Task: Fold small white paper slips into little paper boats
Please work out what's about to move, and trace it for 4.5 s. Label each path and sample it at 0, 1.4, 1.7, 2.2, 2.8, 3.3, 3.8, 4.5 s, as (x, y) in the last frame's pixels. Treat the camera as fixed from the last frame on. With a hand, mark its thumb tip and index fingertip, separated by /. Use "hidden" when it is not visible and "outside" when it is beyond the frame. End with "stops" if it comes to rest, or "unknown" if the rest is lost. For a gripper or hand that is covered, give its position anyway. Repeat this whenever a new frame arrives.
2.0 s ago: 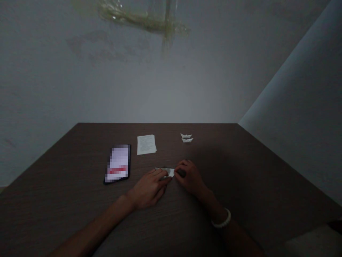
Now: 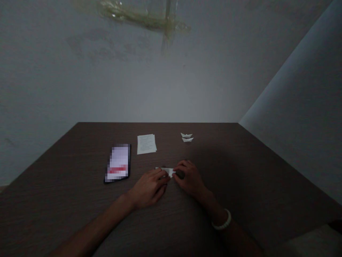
left hand: (165, 186)/(172, 182) (160, 173)/(165, 168) (161, 174)/(165, 173) (162, 174)/(165, 176) stops

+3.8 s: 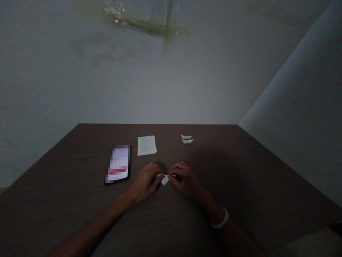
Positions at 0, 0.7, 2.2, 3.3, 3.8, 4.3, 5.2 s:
folded white paper slip: (165, 178) (168, 174) (167, 171) (168, 173) (167, 178) stops
left hand: (163, 176)/(162, 178) (161, 177)/(164, 179) (159, 174)/(161, 175) (166, 182)/(169, 183) (165, 181)/(169, 180) (165, 182)/(168, 177) (163, 179)/(169, 175)
right hand: (170, 176)/(169, 177) (177, 173)/(174, 173) (178, 171)/(175, 171) (174, 175)/(169, 176) (173, 179)/(169, 179) (174, 182)/(168, 179) (170, 180)/(170, 178)

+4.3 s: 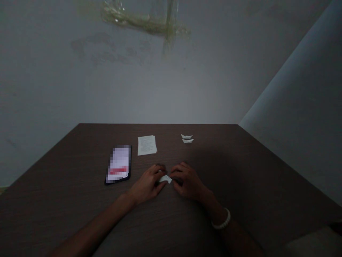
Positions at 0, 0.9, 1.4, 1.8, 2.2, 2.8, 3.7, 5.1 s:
left hand: (165, 182)/(169, 177) (163, 179)/(169, 175) (163, 178)/(166, 179) (166, 183)/(168, 175) (165, 181)/(166, 179) (165, 181)/(167, 179) (161, 184)/(167, 185) (162, 185)/(170, 182)

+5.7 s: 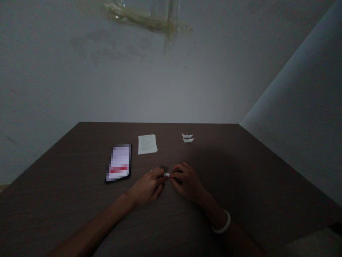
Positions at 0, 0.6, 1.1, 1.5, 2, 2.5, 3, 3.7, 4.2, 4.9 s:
left hand: (161, 183)/(169, 182) (161, 184)/(169, 182) (161, 184)/(169, 182) (161, 183)/(169, 183) (161, 182)/(167, 184) (163, 183)/(171, 184) (157, 175)/(166, 170) (159, 174)/(167, 173) (161, 179)/(167, 173) (163, 177)/(168, 174)
right hand: (172, 179)/(169, 178) (172, 176)/(170, 176) (170, 175)/(170, 176) (172, 173)/(172, 175) (172, 173)/(171, 174) (173, 173)/(170, 175) (175, 172)/(173, 173) (171, 177)/(170, 174) (170, 180)/(169, 172) (171, 181)/(170, 173)

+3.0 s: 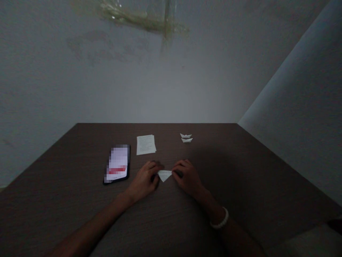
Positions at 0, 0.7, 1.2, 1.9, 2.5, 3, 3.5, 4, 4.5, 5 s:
left hand: (156, 176)/(165, 171) (158, 174)/(166, 173) (160, 179)/(166, 174) (162, 177)/(167, 174) (160, 180)/(166, 175) (160, 177)/(163, 179) (160, 175)/(162, 178) (160, 174)/(161, 177) stops
right hand: (174, 172)/(172, 173) (170, 177)/(169, 174) (170, 180)/(168, 172) (170, 181)/(169, 173) (171, 178)/(169, 175) (170, 179)/(169, 179) (170, 180)/(165, 181) (172, 181)/(162, 181) (172, 182)/(160, 178) (171, 183)/(159, 177)

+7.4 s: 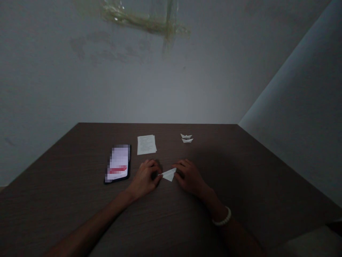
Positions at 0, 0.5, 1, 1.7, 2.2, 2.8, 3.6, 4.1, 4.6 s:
left hand: (161, 176)/(161, 176) (161, 174)/(162, 174) (160, 170)/(160, 172) (161, 170)/(162, 171) (161, 170)/(162, 172) (162, 171)/(163, 172) (159, 171)/(163, 164) (160, 172)/(165, 165) (162, 173)/(168, 171)
right hand: (176, 174)/(172, 167) (175, 171)/(172, 169) (174, 171)/(173, 172) (172, 174)/(171, 174) (171, 174)/(169, 174) (170, 174)/(169, 173) (170, 175)/(165, 169) stops

